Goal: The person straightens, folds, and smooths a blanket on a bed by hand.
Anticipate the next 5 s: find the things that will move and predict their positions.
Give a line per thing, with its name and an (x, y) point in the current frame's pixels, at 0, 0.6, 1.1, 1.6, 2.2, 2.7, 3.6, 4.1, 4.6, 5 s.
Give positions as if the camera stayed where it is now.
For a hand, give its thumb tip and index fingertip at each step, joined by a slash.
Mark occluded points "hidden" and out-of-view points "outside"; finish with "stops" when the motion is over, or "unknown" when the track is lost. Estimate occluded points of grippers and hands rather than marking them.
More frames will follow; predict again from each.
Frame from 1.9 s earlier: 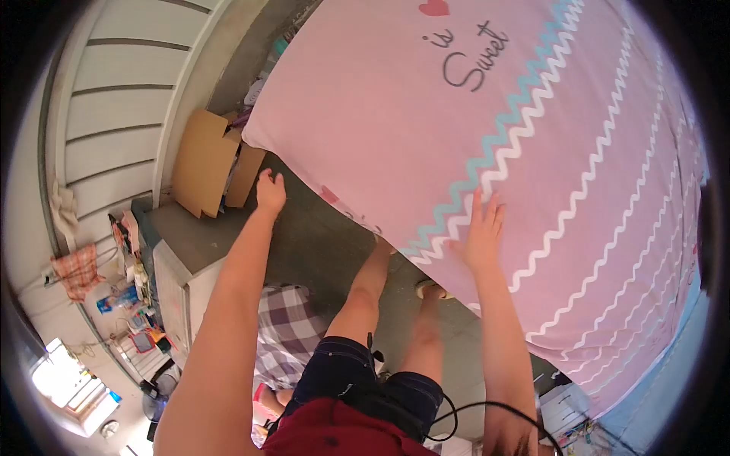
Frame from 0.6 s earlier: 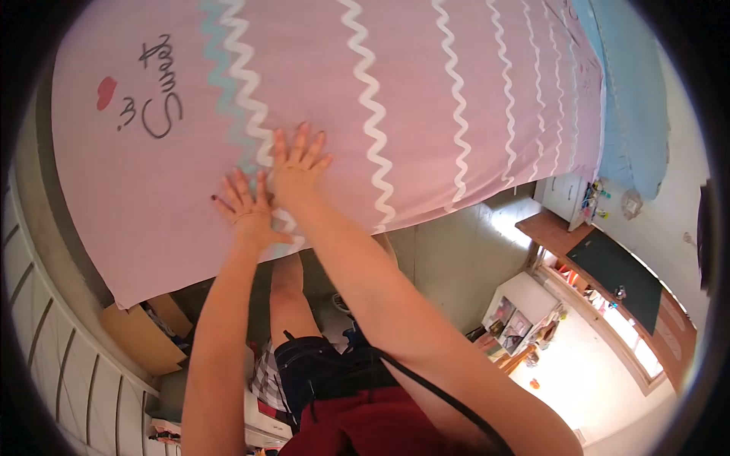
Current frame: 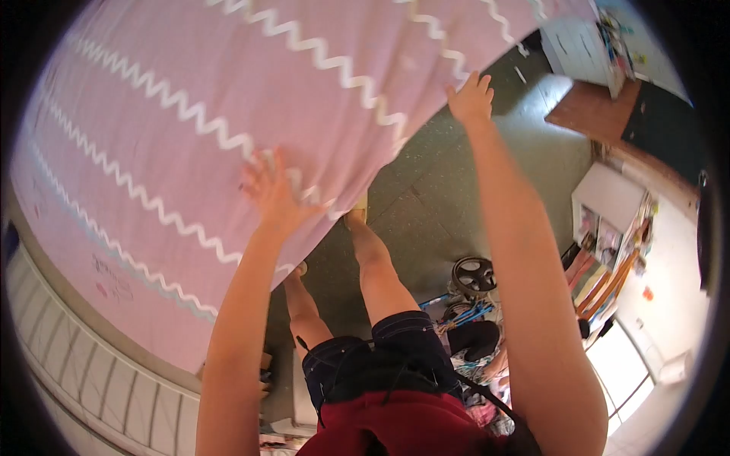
pink blanket with zigzag stripes: (228, 131) (337, 72) (306, 61) (273, 2) outside outside outside outside outside outside
left hand: (321, 204)/(274, 146) (408, 79)/(343, 47) (406, 74)/(337, 39) (404, 121)/(360, 57) (404, 114)/(356, 57) (479, 78)/(424, 44) (519, 0)/outside outside (547, 2)/outside (554, 2)/outside
right hand: (449, 82)/(475, 72) (428, 126)/(415, 131) (460, 128)/(460, 137) (410, 14)/(459, 13) (420, 8)/(454, 15) (483, 45)/(472, 29) unknown

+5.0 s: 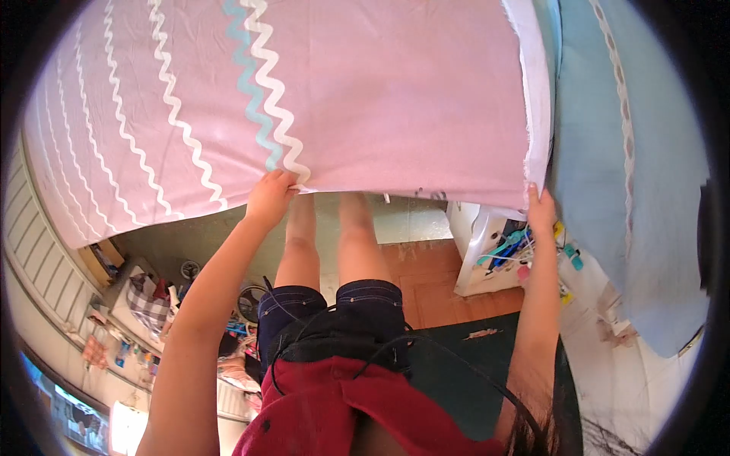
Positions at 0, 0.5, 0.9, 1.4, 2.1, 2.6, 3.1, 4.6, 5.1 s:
pink blanket with zigzag stripes: (285, 97) (313, 69) (311, 84) (305, 89) (171, 46) outside outside outside outside
left hand: (294, 188)/(293, 181) (350, 199)/(356, 177) (358, 184)/(364, 143) (388, 192)/(389, 141) (296, 132)/(238, 94) outside unknown
right hand: (531, 182)/(530, 183) (524, 135)/(543, 119) (560, 110)/(560, 94) (542, 199)/(544, 200) outside (441, 2)/outside (440, 0)/outside unknown

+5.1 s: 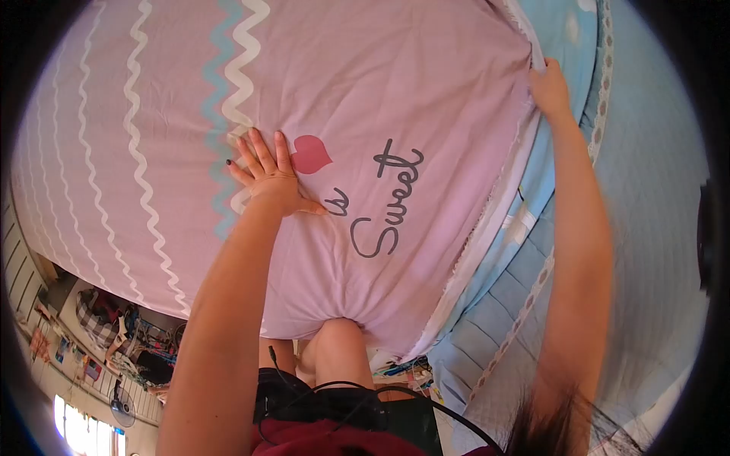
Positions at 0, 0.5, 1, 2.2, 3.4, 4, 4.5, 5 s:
pink blanket with zigzag stripes: (268, 137) (274, 168) (326, 186) (217, 119) outside outside outside outside
left hand: (321, 209)/(277, 128) (319, 210)/(269, 135) (372, 197)/(342, 111) (373, 199)/(341, 118) outside outside outside outside
right hand: (533, 56)/(542, 56) (585, 76)/(586, 67) (580, 88)/(596, 90) (405, 54)/(421, 13) (473, 32)/(492, 9) (466, 32)/(487, 11) (470, 9)/outside unknown

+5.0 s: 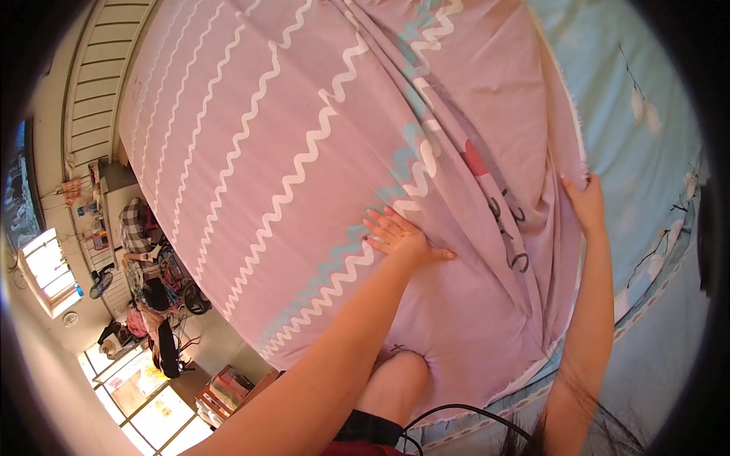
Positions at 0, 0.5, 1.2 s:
pink blanket with zigzag stripes: (359, 171) (413, 159) (526, 189)
left hand: (449, 253)/(382, 208) (448, 259)/(383, 212) (610, 267)/(623, 222)
right hand: (570, 174)/(585, 170) (667, 257)/(667, 258) (652, 244)/(655, 244)

